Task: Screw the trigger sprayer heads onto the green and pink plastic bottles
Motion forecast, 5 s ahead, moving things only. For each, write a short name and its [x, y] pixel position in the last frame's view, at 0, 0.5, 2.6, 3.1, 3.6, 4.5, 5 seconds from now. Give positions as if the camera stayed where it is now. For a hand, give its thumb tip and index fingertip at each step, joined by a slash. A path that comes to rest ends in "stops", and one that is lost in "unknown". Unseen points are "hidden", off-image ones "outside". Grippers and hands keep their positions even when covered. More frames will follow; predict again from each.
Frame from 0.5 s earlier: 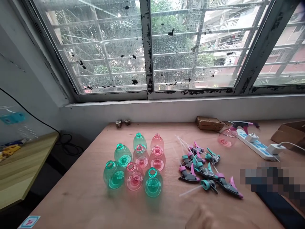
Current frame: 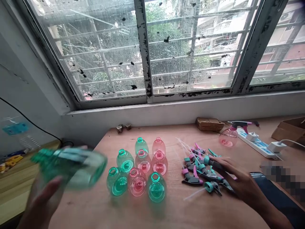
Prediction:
green plastic bottle: hidden [126, 145] [132, 154] stops
pink plastic bottle: [228, 137] [228, 135] [125, 211] stops
right hand: [216, 169]/[209, 158] [226, 129]/[229, 119] unknown

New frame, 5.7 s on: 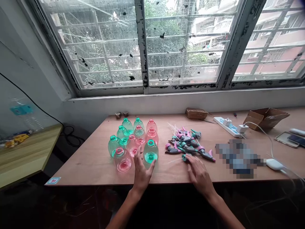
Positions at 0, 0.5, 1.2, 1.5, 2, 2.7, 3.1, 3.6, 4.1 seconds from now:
green plastic bottle: [151, 152] [151, 151] [152, 161] [154, 160] [162, 167] [167, 164] [168, 167] stops
teal and grey sprayer head: [187, 158] [184, 161] [192, 161] [192, 161] [188, 165] [191, 165] stops
left hand: [153, 159]/[140, 146] [155, 160]/[145, 149] [139, 154]/[145, 149] [142, 155]/[146, 150] [154, 162]/[156, 155] [163, 176]/[156, 151] [163, 182]/[156, 151] [164, 181]/[157, 152] [161, 177]/[157, 153]
right hand: [189, 166]/[185, 156] [186, 167]/[182, 159] [189, 166]/[188, 160] [189, 165]/[189, 159] [182, 168]/[184, 163] [185, 162]/[183, 163] [184, 166]/[182, 163] [185, 163]/[183, 163] [184, 167]/[184, 165]

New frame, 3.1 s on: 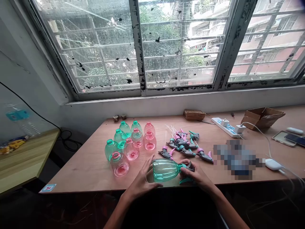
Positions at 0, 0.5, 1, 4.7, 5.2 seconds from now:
left hand: [161, 187]/[154, 155] [161, 186]/[154, 156] [159, 181]/[155, 156] unknown

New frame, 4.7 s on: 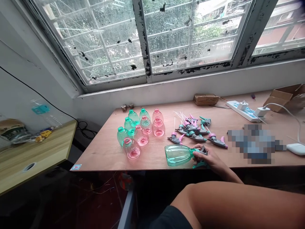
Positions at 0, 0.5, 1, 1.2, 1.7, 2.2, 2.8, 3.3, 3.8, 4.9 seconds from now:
green plastic bottle: [178, 155] [178, 156] [183, 151] [178, 148] [176, 149] [176, 150] [170, 147] [172, 147] stops
teal and grey sprayer head: [200, 153] [200, 154] [201, 151] [200, 151] [198, 152] [198, 152] [191, 149] [194, 148] stops
right hand: [194, 153]/[193, 151] [194, 153]/[193, 151] [194, 150]/[192, 149] [194, 149]/[193, 149] [192, 151]/[192, 149] [191, 152]/[191, 149] [185, 149]/[187, 148] [188, 148]/[188, 146] stops

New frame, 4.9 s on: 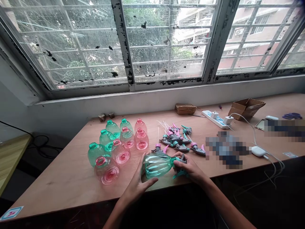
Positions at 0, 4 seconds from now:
left hand: [157, 177]/[146, 152] [140, 164]/[139, 156]

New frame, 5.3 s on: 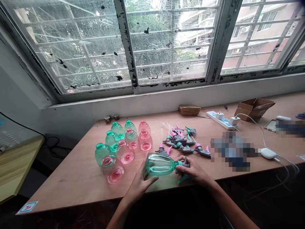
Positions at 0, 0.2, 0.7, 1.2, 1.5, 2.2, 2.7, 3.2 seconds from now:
left hand: [159, 176]/[150, 152] [159, 175]/[152, 153] [157, 175]/[149, 152] [159, 177]/[152, 154] [156, 173]/[154, 154] [153, 170]/[149, 153] stops
right hand: [176, 167]/[177, 164] [176, 167]/[177, 164] [176, 166]/[176, 163] [176, 167]/[176, 163] [176, 168]/[175, 164] [176, 168]/[176, 163] [176, 168]/[176, 164] [182, 157]/[180, 165]

